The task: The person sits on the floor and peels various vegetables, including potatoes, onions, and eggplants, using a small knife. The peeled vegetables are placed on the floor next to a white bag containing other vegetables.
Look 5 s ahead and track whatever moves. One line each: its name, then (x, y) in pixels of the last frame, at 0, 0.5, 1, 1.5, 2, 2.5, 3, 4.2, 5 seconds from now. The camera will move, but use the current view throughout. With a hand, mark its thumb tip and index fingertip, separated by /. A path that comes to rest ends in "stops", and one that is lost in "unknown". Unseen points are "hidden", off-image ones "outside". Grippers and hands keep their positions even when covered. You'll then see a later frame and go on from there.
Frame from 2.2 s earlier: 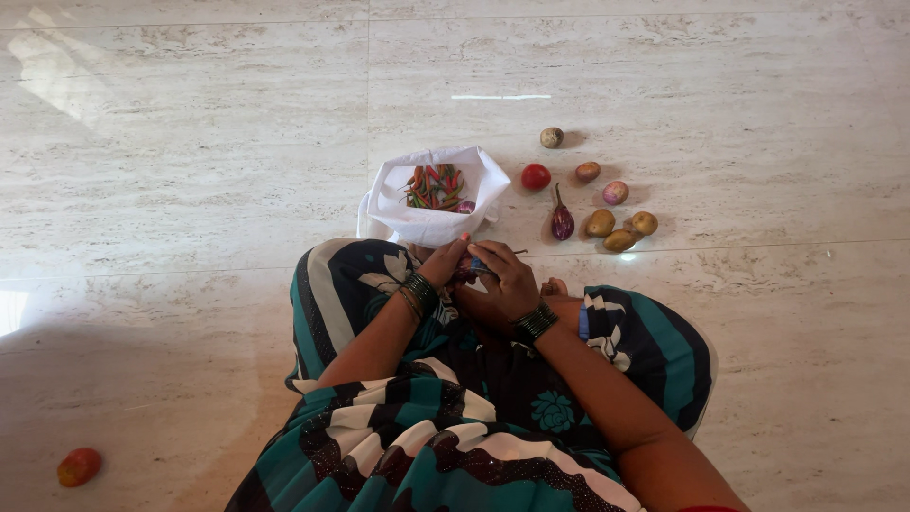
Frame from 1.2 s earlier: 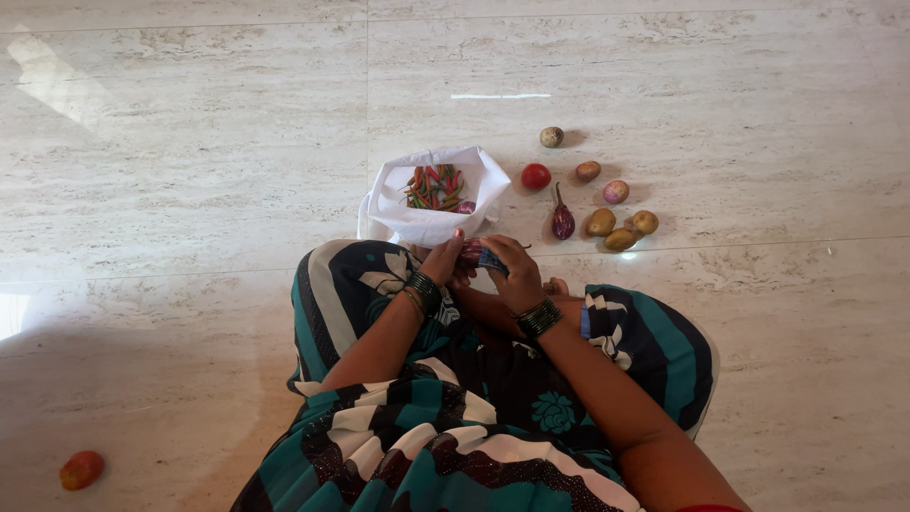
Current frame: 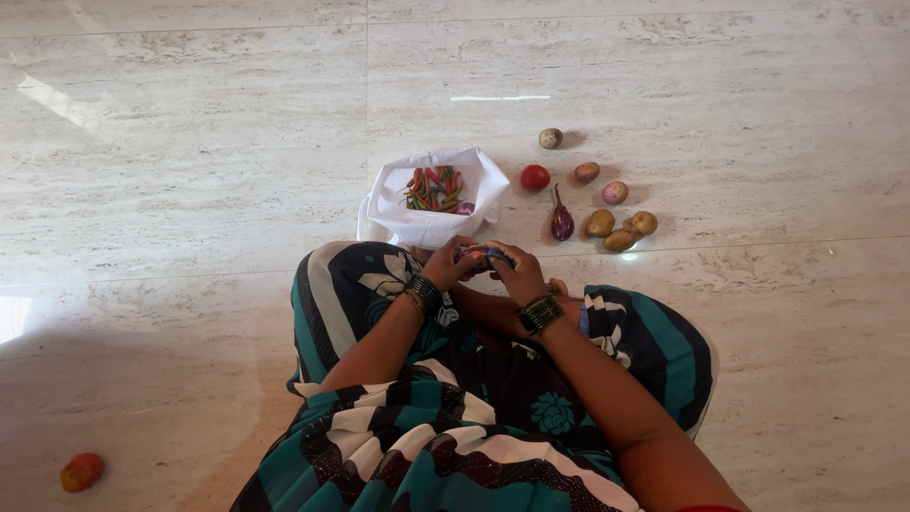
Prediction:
small purple striped eggplant: (476, 256) (476, 257) (472, 258) (475, 257) (479, 264) (480, 270) (477, 277) (479, 276) (483, 269)
left hand: (476, 256)/(474, 244) (480, 267)/(476, 242) (462, 238)/(476, 246) (473, 250)/(473, 246) (482, 268)/(476, 251) (477, 259)/(473, 249) (474, 261)/(478, 269) (471, 256)/(479, 271) (481, 265)/(477, 259)
right hand: (492, 259)/(488, 241) (494, 257)/(489, 244) (487, 265)/(485, 239) (490, 261)/(486, 240) (494, 261)/(487, 249) (495, 266)/(489, 254) (490, 277)/(486, 258) (492, 278)/(489, 256) (499, 265)/(494, 253)

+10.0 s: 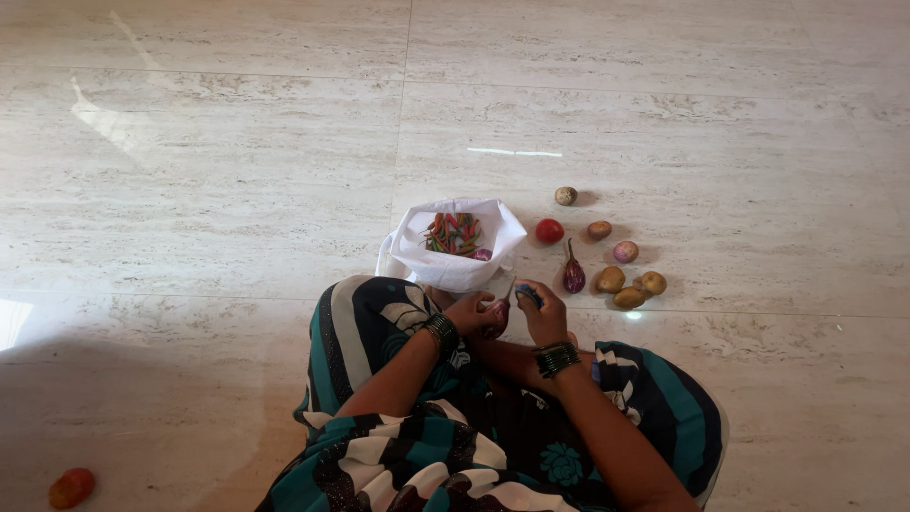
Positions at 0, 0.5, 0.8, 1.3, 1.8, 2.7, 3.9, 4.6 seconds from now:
small blue-handled knife: (529, 294) (507, 303) (520, 297) (523, 306) (522, 299) (569, 268) hidden (552, 289)
small purple striped eggplant: (496, 316) (486, 287) (498, 293) (503, 298) (496, 299) (553, 262) (541, 282) (543, 278)
plump purple striped eggplant: (482, 255) (482, 255) (482, 255) (482, 255) (482, 255) (482, 255) (490, 271) (464, 233)
left hand: (500, 316)/(495, 298) (487, 288)/(483, 281) (491, 294)/(490, 279) (494, 302)/(503, 279) (490, 285)/(491, 284) (492, 294)/(492, 285) (500, 277)/(477, 265) (468, 249)/(452, 229)
right hand: (521, 294)/(519, 283) (506, 305)/(506, 281) (515, 292)/(510, 281) (527, 287)/(506, 291) (512, 297)/(508, 287) (558, 262)/(566, 252) (550, 299)/(549, 281) (551, 288)/(553, 277)

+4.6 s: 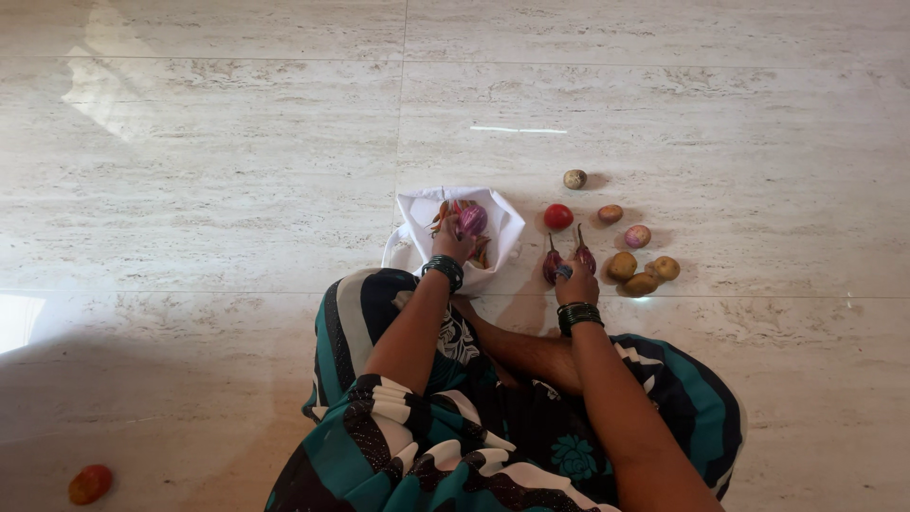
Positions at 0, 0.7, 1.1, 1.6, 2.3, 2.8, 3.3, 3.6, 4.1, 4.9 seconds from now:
small blue-handled knife: (563, 272) (560, 267) (522, 290) (524, 290) (537, 287) (540, 288) (533, 289) (541, 288) (528, 292) (525, 292)
plump purple striped eggplant: (471, 219) (499, 270) (504, 277) (506, 285) (513, 287) (513, 276) (512, 283) (519, 284) (508, 282) (507, 281)
left hand: (476, 235)/(458, 215) (487, 271)/(491, 269) (495, 269)/(501, 284) (502, 279)/(504, 290) (501, 284)/(497, 274) (489, 263)/(504, 281) (499, 274)/(501, 279) (503, 276)/(505, 274) (498, 268)/(503, 285) (496, 265)/(499, 286)
right hand: (561, 271)/(563, 259) (556, 272)/(556, 254) (526, 297)/(520, 270) (524, 294)/(521, 269) (530, 289)/(524, 271) (532, 290)/(535, 265) (529, 289)/(525, 269) (537, 285)/(529, 268) (523, 293)/(522, 268) (520, 296)/(519, 270)

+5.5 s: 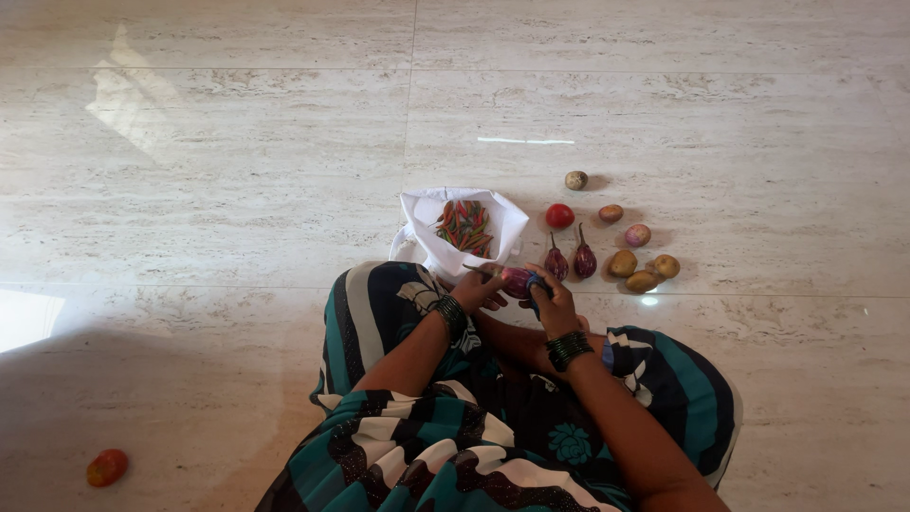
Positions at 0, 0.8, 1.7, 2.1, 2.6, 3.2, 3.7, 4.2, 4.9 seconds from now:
small blue-handled knife: (539, 286) (534, 287) (537, 296) (527, 293) (531, 302) (523, 297) (529, 308) (521, 313) (507, 307)
plump purple striped eggplant: (518, 283) (511, 280) (517, 287) (507, 287) (512, 292) (507, 289) (510, 291) (497, 285) (496, 290)
left hand: (503, 272)/(506, 278) (494, 262)/(505, 280) (507, 284)/(508, 279) (497, 271)/(502, 290) (506, 292)/(505, 285) (500, 278)/(505, 294) (505, 287)/(505, 274) (489, 267)/(498, 266) (487, 265)/(497, 280)
right hand: (531, 285)/(525, 267) (527, 289)/(525, 266) (536, 281)/(524, 271) (522, 297)/(522, 273) (532, 289)/(522, 280) (520, 299)/(524, 272) (531, 289)/(516, 295) (519, 302)/(510, 288) (511, 309)/(503, 290)

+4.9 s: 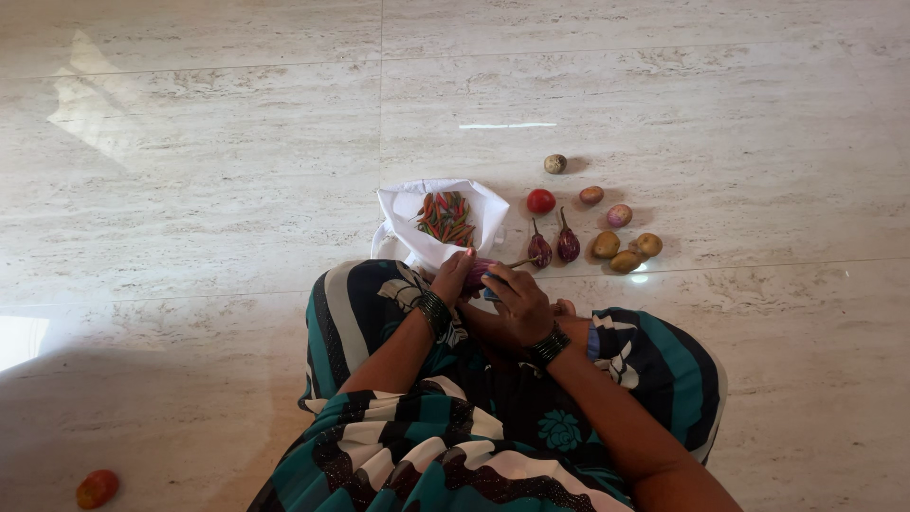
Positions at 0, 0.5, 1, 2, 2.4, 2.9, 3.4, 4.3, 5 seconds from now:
small blue-handled knife: (491, 292) (505, 285) (514, 280) (515, 282) (519, 278) (518, 282) (515, 281) (552, 234) (591, 235)
plump purple striped eggplant: (481, 274) (487, 285) (490, 272) (495, 284) (500, 282) (496, 289) (496, 273) (550, 224) (553, 227)
left hand: (469, 250)/(480, 264) (486, 265)/(487, 272) (471, 251)/(486, 271) (495, 288)/(491, 271) (489, 270)/(487, 264) (495, 291)/(486, 278) (492, 280)/(486, 252) (503, 288)/(503, 275) (400, 214)/(394, 208)
right hand: (495, 294)/(485, 275) (501, 283)/(498, 266) (508, 281)/(506, 257) (512, 275)/(505, 266) (515, 273)/(508, 265) (512, 279)/(506, 273) (509, 285)/(506, 259) (562, 240)/(551, 217) (588, 223)/(587, 218)

